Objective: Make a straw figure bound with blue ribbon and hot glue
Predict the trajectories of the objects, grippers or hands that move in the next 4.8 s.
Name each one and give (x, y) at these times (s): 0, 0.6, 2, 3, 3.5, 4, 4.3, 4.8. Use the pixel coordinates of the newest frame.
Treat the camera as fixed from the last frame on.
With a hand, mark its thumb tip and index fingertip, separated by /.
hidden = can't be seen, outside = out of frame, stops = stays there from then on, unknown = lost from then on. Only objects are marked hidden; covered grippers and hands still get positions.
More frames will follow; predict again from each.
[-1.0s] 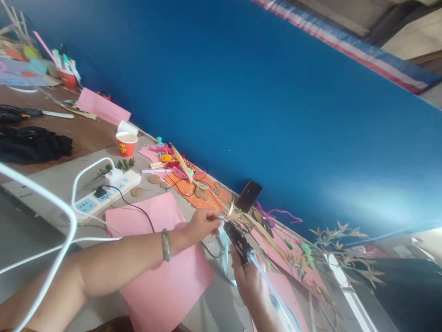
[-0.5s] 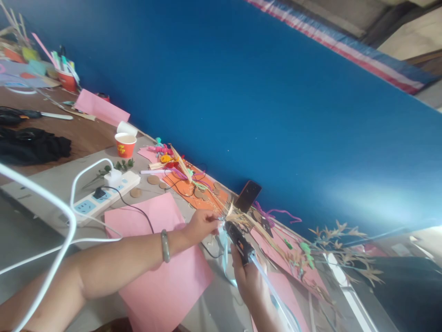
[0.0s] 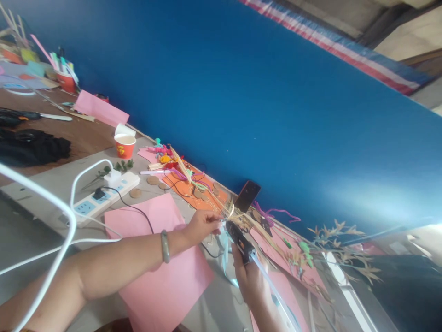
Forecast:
black hot glue gun: (239, 241) (239, 241) (317, 287) (291, 300) (297, 303) stops
straw figure: (227, 214) (227, 212) (228, 212) (230, 210) (235, 220) (234, 225) (236, 228) (235, 230)
light blue ribbon: (226, 255) (226, 255) (230, 262) (233, 261) (232, 274) (226, 278) stops
left hand: (226, 224)/(223, 221) (224, 222)/(223, 223) (223, 219)/(219, 222) (224, 219)/(222, 223) (230, 231)/(226, 233) (231, 234)/(229, 236) (228, 235)/(228, 239) (228, 230)/(225, 233)
right hand: (235, 246)/(235, 246) (235, 248)/(235, 249) (312, 283)/(299, 288) (289, 298)/(300, 328) (235, 243)/(235, 230) (234, 232)/(232, 235) (235, 231)/(233, 236) (233, 233)/(230, 238)

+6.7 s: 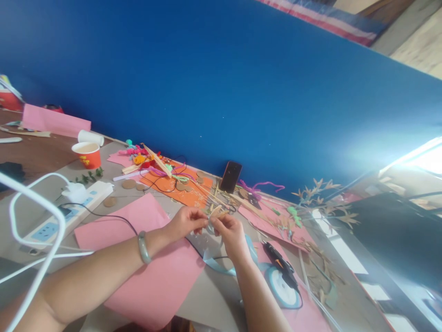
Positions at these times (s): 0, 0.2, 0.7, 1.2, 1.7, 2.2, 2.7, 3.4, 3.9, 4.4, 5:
light blue ribbon: (211, 262) (211, 262) (214, 264) (214, 264) (213, 263) (211, 264) (211, 264) (213, 264) (214, 264) (216, 265) (219, 266)
left hand: (210, 222)/(206, 223) (210, 219)/(205, 220) (207, 216)/(204, 218) (207, 217)/(204, 218) (203, 218)/(202, 220) (204, 221)/(201, 227) (202, 222)/(203, 226) (203, 227)/(212, 222) (203, 229)/(211, 227) (210, 220)/(211, 215) (210, 226)/(209, 225)
right hand: (212, 217)/(213, 224) (213, 217)/(211, 222) (213, 217)/(213, 222) (210, 217)/(209, 219) (208, 219)/(206, 221) (208, 218)/(205, 221) (209, 218)/(205, 220) (214, 216)/(211, 219) (216, 217)/(211, 221) (216, 219)/(216, 229) (212, 225)/(210, 233)

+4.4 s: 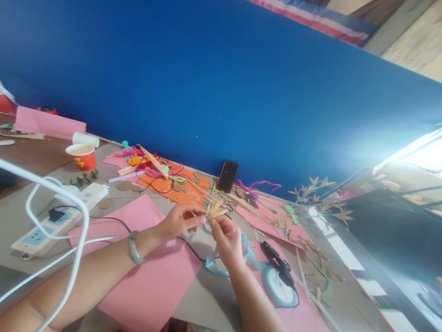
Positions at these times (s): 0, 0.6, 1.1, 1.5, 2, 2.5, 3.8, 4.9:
straw figure: (213, 211) (209, 214) (209, 213) (209, 212) (208, 212) (207, 210) (204, 212) (202, 213)
left hand: (206, 220)/(207, 215) (205, 225)/(204, 225) stops

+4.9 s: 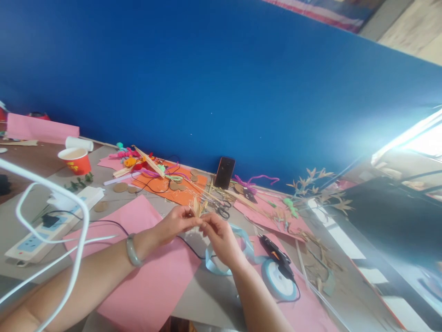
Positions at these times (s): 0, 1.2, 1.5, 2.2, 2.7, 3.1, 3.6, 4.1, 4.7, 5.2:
light blue ribbon: (211, 262) (217, 268) (217, 268) (215, 266) (213, 264) (211, 264) (209, 265) stops
left hand: (204, 219)/(197, 222) (201, 216)/(195, 219) (199, 218)/(194, 223) (199, 218)/(194, 219) (199, 217)/(195, 219) (199, 221)/(196, 224) (199, 226)/(199, 229) (200, 225)/(201, 228) (199, 222)/(199, 223) (201, 221)/(197, 222)
right hand: (202, 221)/(200, 226) (201, 220)/(201, 225) (200, 221)/(201, 227) (200, 218)/(201, 224) (202, 217)/(201, 230) (201, 223)/(198, 222) (203, 228)/(202, 232) (204, 232)/(203, 232) (198, 225)/(200, 229) (202, 225)/(202, 229)

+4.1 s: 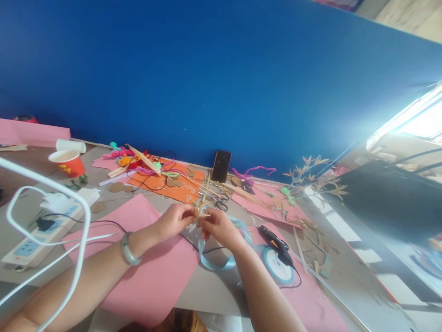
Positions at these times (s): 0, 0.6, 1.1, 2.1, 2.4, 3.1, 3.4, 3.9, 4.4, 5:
straw figure: (199, 211) (196, 211) (196, 208) (198, 204) (198, 203) (194, 203) stops
left hand: (198, 219)/(199, 221) (196, 216)/(197, 217) (198, 215)/(195, 216) (199, 215)/(195, 213) (195, 215)/(197, 219) (198, 209)/(192, 213) (198, 210)/(194, 214) (196, 212)/(197, 218) (197, 210)/(192, 215) (198, 210)/(190, 215)
right hand: (202, 225)/(201, 226) (196, 219)/(198, 222) (200, 219)/(200, 223) (196, 214)/(200, 222) (196, 216)/(201, 220) stops

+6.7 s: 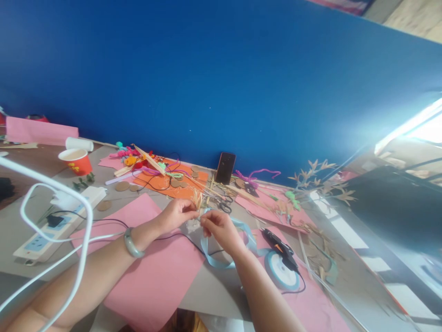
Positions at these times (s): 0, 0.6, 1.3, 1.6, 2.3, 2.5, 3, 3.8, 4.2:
light blue ribbon: (209, 256) (209, 257) (218, 259) (223, 262) (217, 259) (212, 260) (209, 259) stops
right hand: (201, 219)/(203, 225) (201, 225)/(202, 224) (207, 225)/(203, 215) (203, 219)/(204, 221) (204, 219)/(202, 216) (204, 225)/(201, 226) (200, 224)/(201, 226) (197, 218)/(203, 225) (200, 220)/(204, 226)

